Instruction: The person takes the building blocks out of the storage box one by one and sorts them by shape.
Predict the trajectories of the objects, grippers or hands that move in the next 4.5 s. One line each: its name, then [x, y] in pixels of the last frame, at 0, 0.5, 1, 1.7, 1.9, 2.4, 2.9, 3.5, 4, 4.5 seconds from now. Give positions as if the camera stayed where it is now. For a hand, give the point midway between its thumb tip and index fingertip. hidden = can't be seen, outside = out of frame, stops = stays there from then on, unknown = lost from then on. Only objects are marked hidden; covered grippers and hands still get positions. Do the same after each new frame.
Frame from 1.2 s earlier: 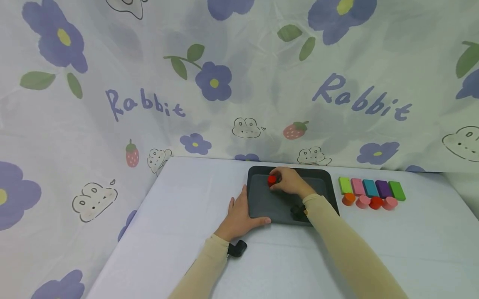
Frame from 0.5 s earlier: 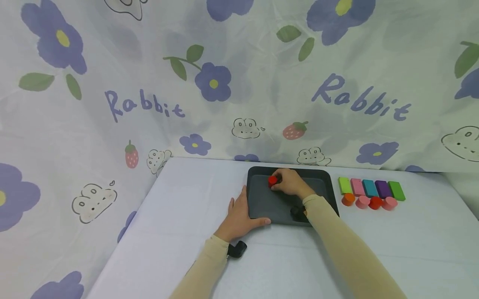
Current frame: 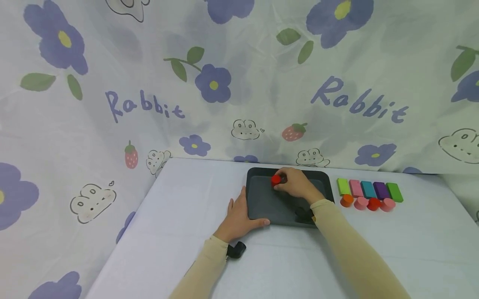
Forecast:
red cylinder block: [276, 179] [283, 181] [296, 183] [315, 189] [321, 191] [341, 195] [360, 196] [383, 198] [397, 198] hidden
right hand: [267, 184] [275, 185] [287, 187] [307, 192] [313, 194] [332, 197] [353, 199] [377, 201] [390, 201] unknown

